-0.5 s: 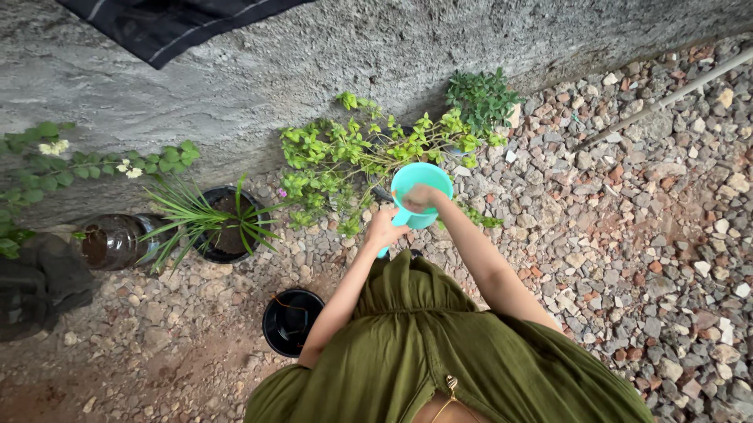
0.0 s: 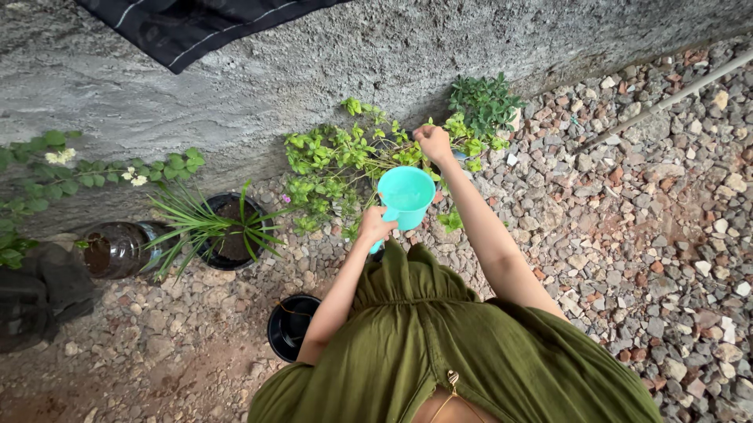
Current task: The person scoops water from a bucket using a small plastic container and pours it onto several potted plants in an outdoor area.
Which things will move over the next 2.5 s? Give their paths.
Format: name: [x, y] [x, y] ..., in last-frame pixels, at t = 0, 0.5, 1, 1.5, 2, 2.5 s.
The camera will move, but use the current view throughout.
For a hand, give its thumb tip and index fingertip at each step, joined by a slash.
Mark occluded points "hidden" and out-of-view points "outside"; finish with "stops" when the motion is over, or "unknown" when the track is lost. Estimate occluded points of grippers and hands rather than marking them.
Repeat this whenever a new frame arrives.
turquoise plastic water scoop with handle: [405, 196] [408, 196] [424, 198] [397, 204] [388, 180] [411, 157]
left hand: [396, 224]/[387, 211] [395, 225]/[394, 215] [401, 228]/[400, 209] [387, 228]/[384, 220] [377, 215]/[374, 201] [385, 195]/[386, 171]
right hand: [415, 133]/[414, 133] [394, 180]/[404, 186] [417, 213]/[408, 213] [422, 131]/[416, 134] [413, 147]/[407, 147] [398, 171]/[403, 172]

